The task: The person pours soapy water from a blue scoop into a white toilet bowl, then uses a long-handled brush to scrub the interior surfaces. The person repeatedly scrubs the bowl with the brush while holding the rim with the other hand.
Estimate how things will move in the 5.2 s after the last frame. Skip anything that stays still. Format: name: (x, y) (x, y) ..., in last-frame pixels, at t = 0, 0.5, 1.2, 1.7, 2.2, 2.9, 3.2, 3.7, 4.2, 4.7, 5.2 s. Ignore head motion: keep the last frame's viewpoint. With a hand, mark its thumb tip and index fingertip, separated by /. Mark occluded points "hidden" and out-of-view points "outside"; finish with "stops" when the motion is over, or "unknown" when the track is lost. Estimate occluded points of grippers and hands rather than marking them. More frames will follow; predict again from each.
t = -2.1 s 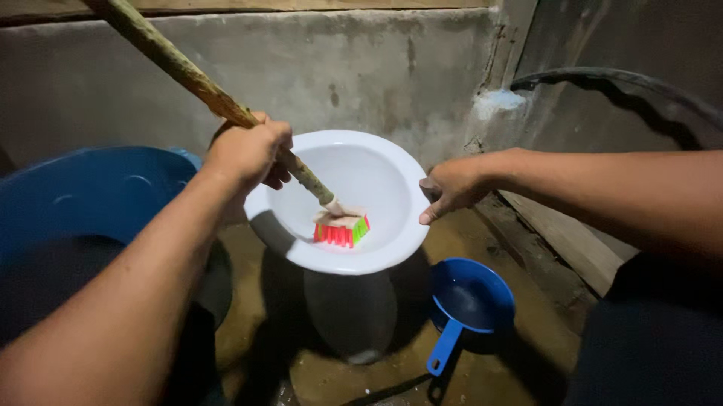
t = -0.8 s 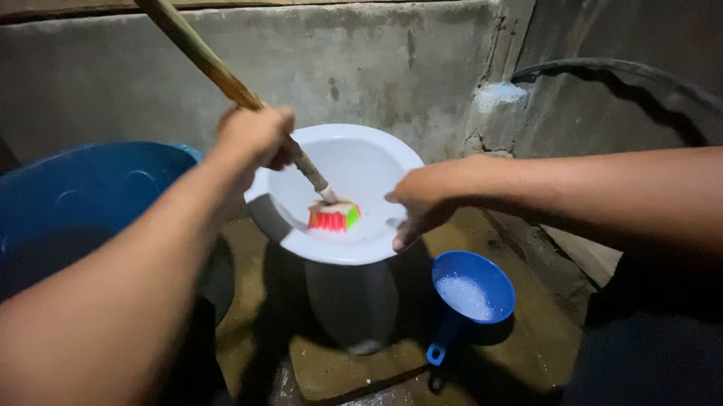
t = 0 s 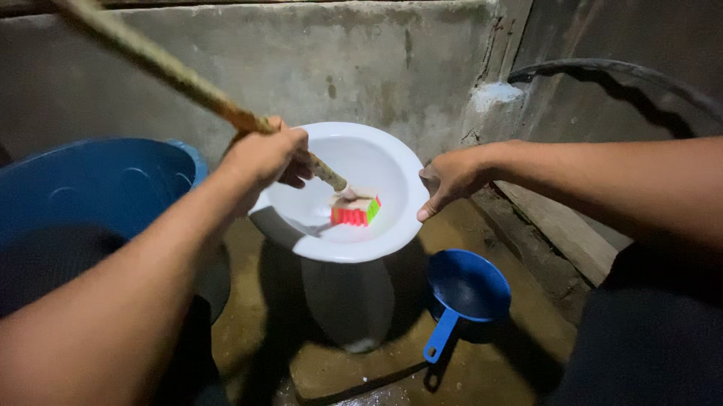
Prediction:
long wooden-handled scrub brush: (299, 155) (284, 149) (266, 143) (269, 136) (274, 145) (297, 155) (283, 147) (291, 146) (292, 147) (283, 127) (271, 130)
left hand: (303, 135)/(301, 146) (288, 128)/(284, 135) (269, 118)/(265, 127) (270, 116)/(266, 123) (269, 117)/(268, 125) (304, 139)/(299, 148) (286, 129)/(283, 136) (317, 154)/(308, 150) (306, 153)/(310, 154) (280, 109)/(279, 115) (258, 107)/(255, 117)
right hand: (425, 222)/(430, 193) (426, 222)/(431, 192) (435, 209)/(431, 174) (428, 211)/(437, 177) (429, 215)/(422, 182) (429, 214)/(427, 175) (429, 215)/(427, 176) (429, 214)/(429, 176) (427, 215)/(425, 176) (426, 213)/(425, 177) (429, 214)/(434, 185)

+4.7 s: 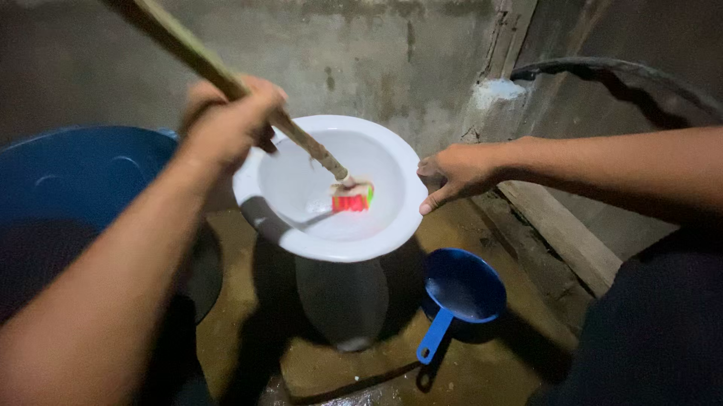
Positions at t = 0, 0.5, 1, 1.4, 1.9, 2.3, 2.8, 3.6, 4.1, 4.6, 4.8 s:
long wooden-handled scrub brush: (280, 122) (268, 124) (274, 140) (280, 143) (286, 149) (285, 154) (281, 162) (286, 150) (279, 143) (281, 150) (276, 144)
left hand: (277, 102)/(277, 109) (255, 100)/(252, 110) (269, 116)/(263, 126) (277, 123)/(273, 134) (299, 137)/(293, 144) (293, 134)/(290, 143) (279, 143)/(279, 154) (291, 137)/(286, 143) (283, 121)/(287, 131) (280, 129)/(281, 139) (275, 129)/(271, 135)
right hand: (425, 214)/(426, 176) (428, 215)/(434, 185) (427, 215)/(428, 174) (427, 216)/(427, 173) (428, 215)/(438, 186) (427, 216)/(427, 176) (427, 216)/(426, 177) (426, 214)/(425, 172) (426, 214)/(435, 182) (427, 215)/(429, 181) (425, 215)/(427, 177)

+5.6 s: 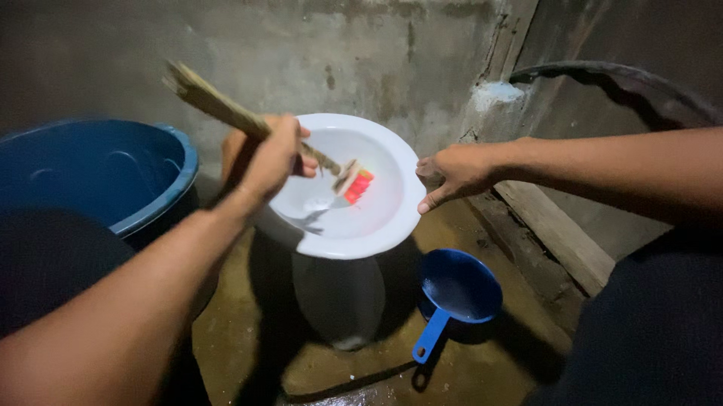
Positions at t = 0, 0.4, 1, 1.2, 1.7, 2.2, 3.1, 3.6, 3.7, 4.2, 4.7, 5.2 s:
long wooden-handled scrub brush: (288, 143) (282, 135) (269, 143) (269, 142) (286, 131) (283, 133) (301, 138) (285, 142) (285, 155) (284, 147) (279, 138) (284, 134)
left hand: (295, 124)/(307, 135) (286, 116)/(298, 126) (267, 125)/(286, 134) (267, 125)/(283, 137) (282, 114)/(299, 126) (280, 116)/(298, 123) (304, 121)/(318, 132) (292, 128)/(304, 137) (289, 133)/(301, 141) (286, 126)/(300, 137) (281, 115)/(298, 132) (292, 113)/(305, 127)

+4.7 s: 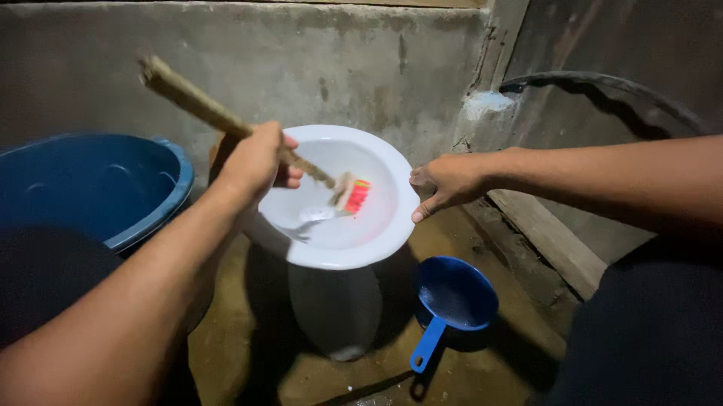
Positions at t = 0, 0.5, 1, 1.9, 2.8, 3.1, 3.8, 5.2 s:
long wooden-handled scrub brush: (277, 150) (282, 146) (290, 137) (276, 167) (294, 154) (298, 131) (318, 133) (326, 126)
left hand: (279, 127)/(295, 144) (290, 125)/(303, 139) (312, 116)/(305, 137) (288, 158)/(292, 168) (301, 147)/(309, 152) (293, 109)/(303, 117) (324, 122)/(338, 137) (334, 117)/(346, 133)

